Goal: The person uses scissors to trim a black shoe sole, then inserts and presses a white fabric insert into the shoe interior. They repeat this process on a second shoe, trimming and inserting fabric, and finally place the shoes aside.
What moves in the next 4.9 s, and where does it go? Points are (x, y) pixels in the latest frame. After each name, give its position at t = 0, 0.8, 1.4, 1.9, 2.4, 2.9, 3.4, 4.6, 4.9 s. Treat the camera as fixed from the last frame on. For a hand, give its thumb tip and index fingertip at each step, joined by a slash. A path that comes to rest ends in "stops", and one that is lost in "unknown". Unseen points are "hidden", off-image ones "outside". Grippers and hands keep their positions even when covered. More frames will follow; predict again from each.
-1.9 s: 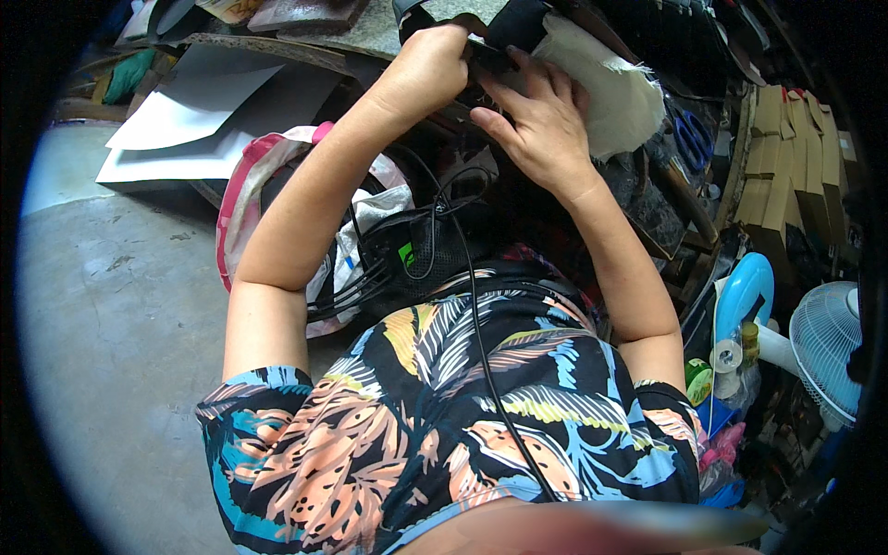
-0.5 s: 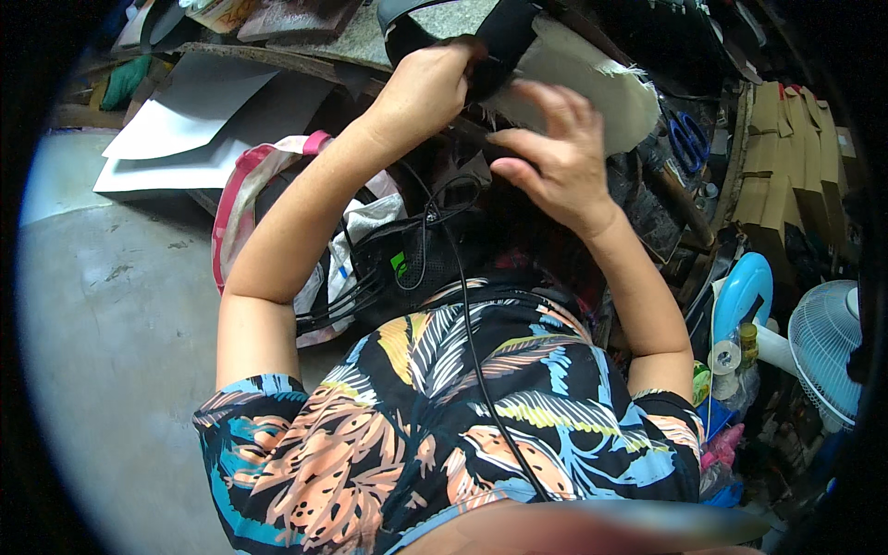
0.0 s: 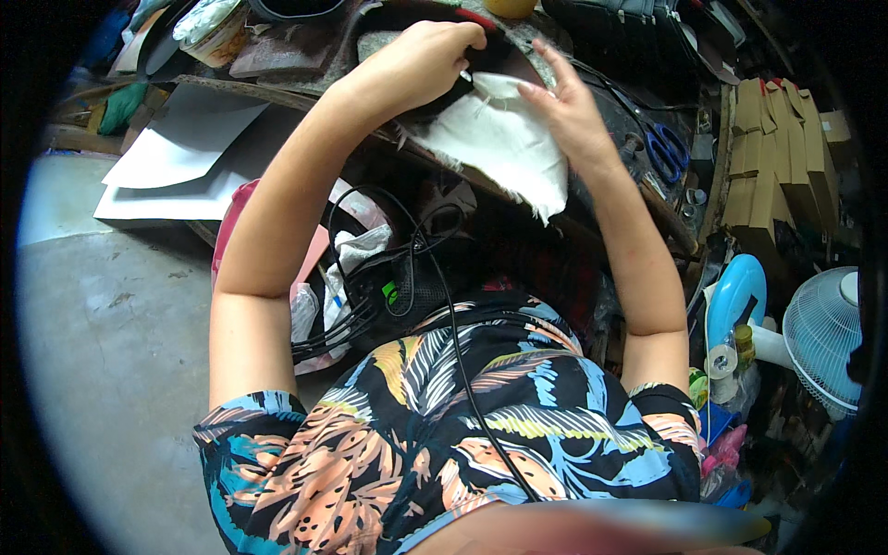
black shoe upper with white fabric lining: (472, 100) (478, 112) (479, 114) (470, 113) (471, 116) stops
left hand: (467, 60)/(479, 41) (485, 114)/(498, 78) (510, 86)/(503, 74) (499, 72)/(495, 57) (495, 76)/(490, 64) (497, 72)/(498, 61) (510, 64)/(510, 56) (502, 72)/(500, 65) (501, 71)/(500, 66)
right hand: (519, 79)/(536, 35) (544, 80)/(553, 57) (541, 72)/(541, 30) (527, 75)/(529, 28) (518, 80)/(525, 34) (514, 67)/(520, 15) (517, 71)/(530, 25) (515, 74)/(525, 31) (512, 72)/(517, 25)

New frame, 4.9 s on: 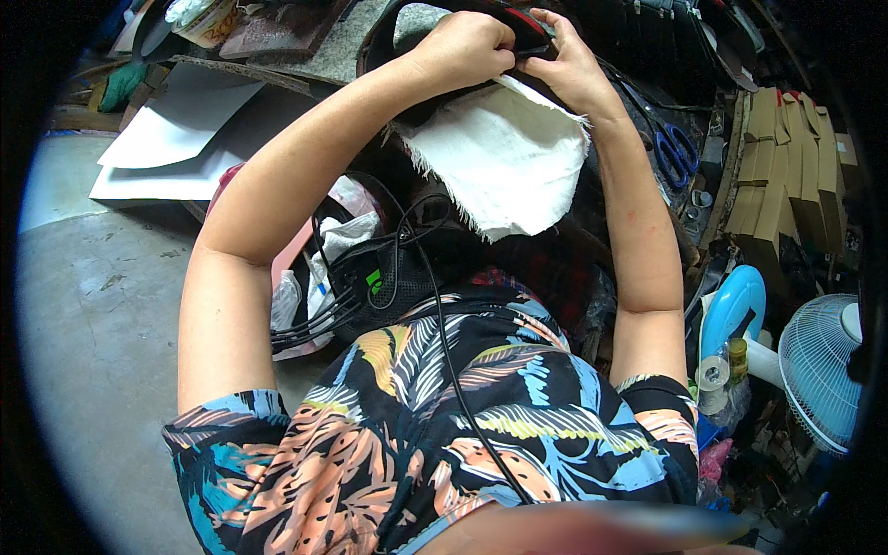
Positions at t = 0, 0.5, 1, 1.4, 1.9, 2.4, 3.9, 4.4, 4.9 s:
black shoe upper with white fabric lining: (479, 103) (479, 105) (478, 104) (480, 104) (483, 97) (486, 97) (496, 101) (487, 101) (478, 109)
left hand: (507, 56)/(506, 51) (510, 70)/(501, 59) (502, 66)/(497, 58) (509, 65)/(504, 54) (520, 50)/(518, 40) (531, 40)/(521, 35) (536, 78)/(518, 46) (523, 67)/(518, 57) (516, 69)/(521, 51)
right hand: (519, 58)/(527, 10) (521, 62)/(536, 10) (524, 63)/(535, 13) (529, 54)/(541, 15) (535, 53)/(550, 15) (542, 39)/(560, 11) (586, 58)/(592, 46) (542, 104)/(538, 85) (535, 104)/(529, 81)

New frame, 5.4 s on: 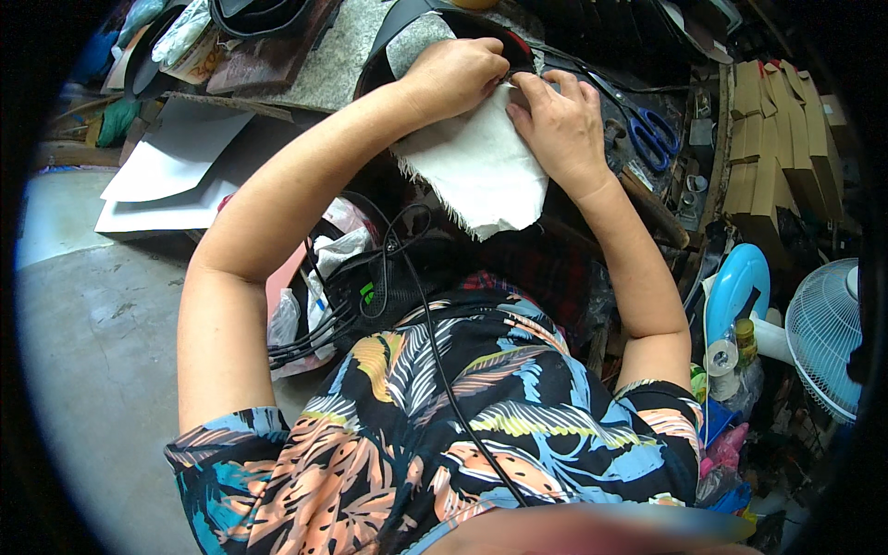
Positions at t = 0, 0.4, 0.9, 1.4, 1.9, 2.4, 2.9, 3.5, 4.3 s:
black shoe upper with white fabric lining: (465, 119) (483, 121) (484, 121) (472, 112) (472, 112) (478, 107) (498, 104) stops
left hand: (495, 81)/(495, 73) (488, 97)/(498, 87) (501, 111)/(505, 97) outside outside (485, 57)/(493, 41) (518, 72)/(516, 58) (508, 58)/(507, 47) (506, 53)/(506, 46)
right hand: (513, 106)/(517, 78) (546, 87)/(533, 66) outside outside outside (535, 69)/(547, 2) (569, 78)/(589, 29) (507, 107)/(537, 70) (521, 91)/(537, 59)

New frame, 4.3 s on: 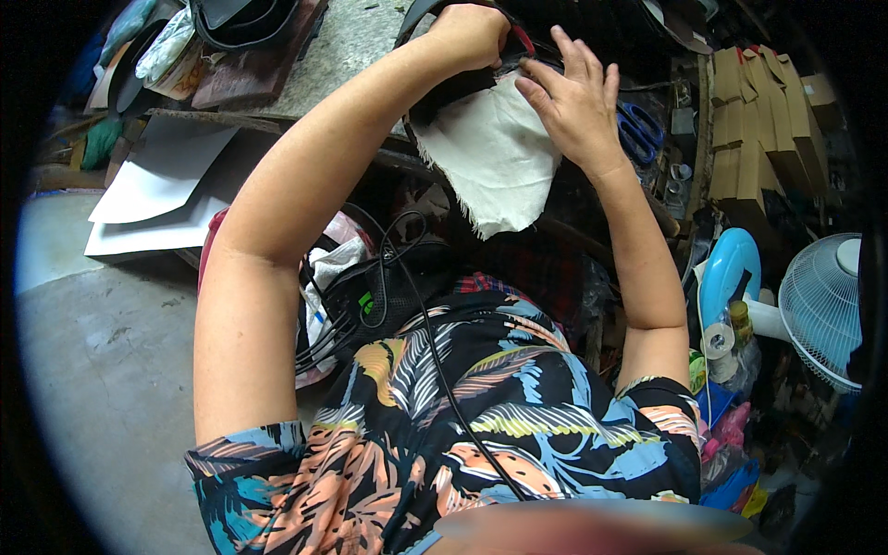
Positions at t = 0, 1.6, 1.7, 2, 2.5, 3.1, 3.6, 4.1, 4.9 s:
black shoe upper with white fabric lining: (480, 100) (477, 107) (477, 107) (475, 105) (477, 109) (476, 110) (468, 112) (485, 113) (565, 70)
left hand: (489, 56)/(489, 48) (489, 72)/(487, 63) (489, 71)/(486, 63) (488, 76)/(490, 70) (485, 83)/(496, 53) (473, 136)/(490, 99) (466, 194)/(494, 148) (460, 177)/(501, 156) (519, 65)/outside
right hand: (506, 93)/(520, 61) (513, 86)/(551, 25) (513, 87)/(549, 25) (527, 82)/(548, 26) (573, 81)/(594, 37) (526, 105)/(529, 62) (526, 137)/(516, 99) (530, 204)/(526, 149) (623, 95)/(641, 63)

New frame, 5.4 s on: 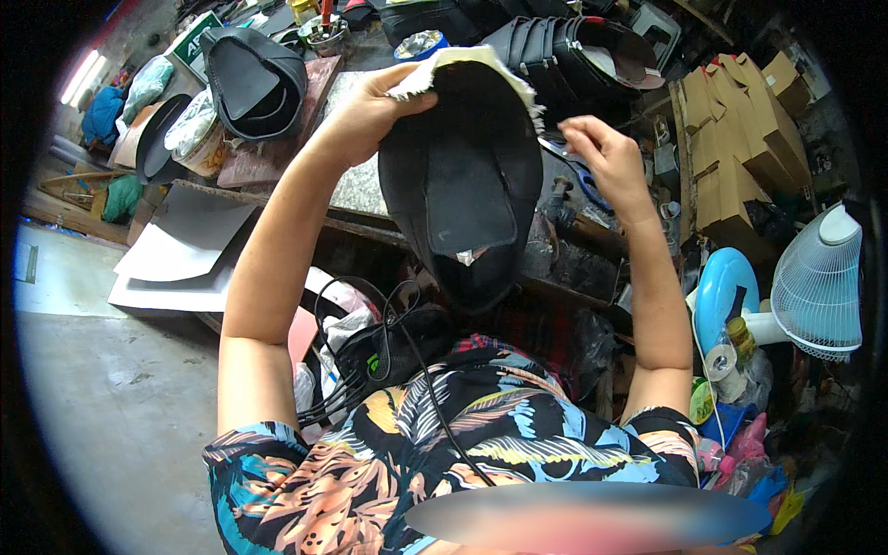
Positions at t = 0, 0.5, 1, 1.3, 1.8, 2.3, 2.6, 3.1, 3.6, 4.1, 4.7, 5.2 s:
black shoe upper with white fabric lining: (461, 173) (424, 165) (426, 186) (425, 192) (437, 195) (418, 195) (411, 200) (399, 198) (417, 183) (401, 195) (390, 201) (382, 201)
blue-handled scissors: (583, 173) (589, 176) (564, 210) (563, 206) (566, 202) (576, 205) (574, 200) (582, 195) (585, 186) (581, 216) (582, 232) (579, 234)
left hand: (439, 99)/(444, 69) (370, 94)/(373, 67) (351, 116)/(357, 81) (359, 121)/(369, 84) (401, 131)/(420, 92) (412, 135)/(435, 97) (420, 151)/(452, 113) (431, 158)/(460, 131) (413, 161)/(400, 142) (377, 190)/(411, 159) (366, 194)/(406, 160) (358, 195)/(400, 159)
right hand: (565, 130)/(564, 124) (618, 201)/(608, 182) (538, 240)/(566, 203) (546, 244)/(565, 219) (549, 240)/(567, 213) (559, 242)/(569, 214) (564, 241)/(573, 214) (578, 228)/(597, 201) (578, 207)/(591, 207) (580, 253)/(589, 229) (579, 268)/(587, 239) (577, 271)/(591, 244)

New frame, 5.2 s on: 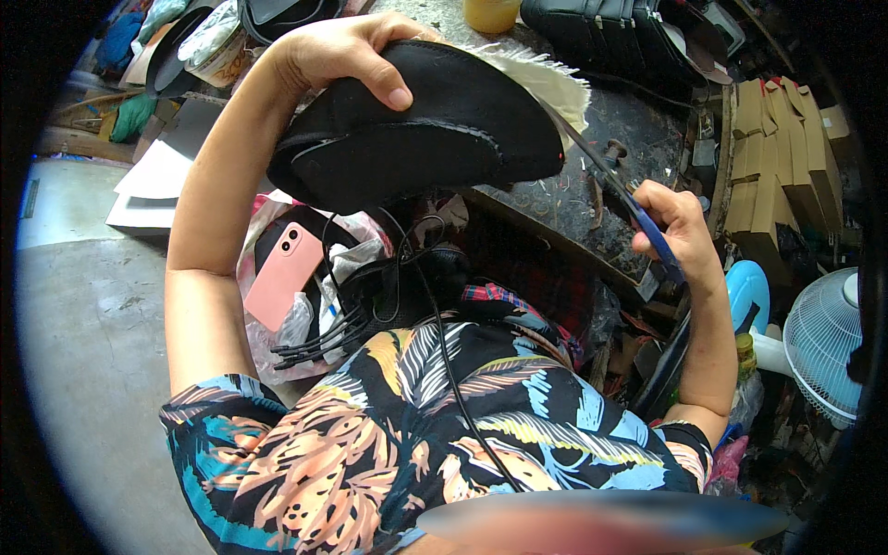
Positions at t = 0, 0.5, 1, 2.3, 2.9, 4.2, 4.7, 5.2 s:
black shoe upper with white fabric lining: (423, 122) (431, 124) (432, 151) (491, 96) (576, 2) (463, 103) (473, 92) (478, 84)
blue-handled scissors: (631, 205) (625, 205) (609, 204) (651, 141) (634, 139) (609, 142) stops
wooden-handled hammer: (622, 198) (622, 198) (622, 198) (622, 198) (622, 198) (622, 198) (622, 198) (640, 204)
left hand: (397, 110)/(449, 80) (404, 120)/(449, 90) (432, 145)/(464, 123) (476, 10)/(488, 0) (477, 25)/outside (496, 199)/(516, 139) (450, 149)/(452, 103) (410, 114)/(449, 87)
right hand: (623, 244)/(637, 219) (621, 245)/(629, 210) (598, 235)/(622, 210) (634, 150)/(646, 164) (650, 142)/(662, 119) (528, 103)/(552, 45) (585, 111)/(595, 68) (644, 210)/(657, 191)

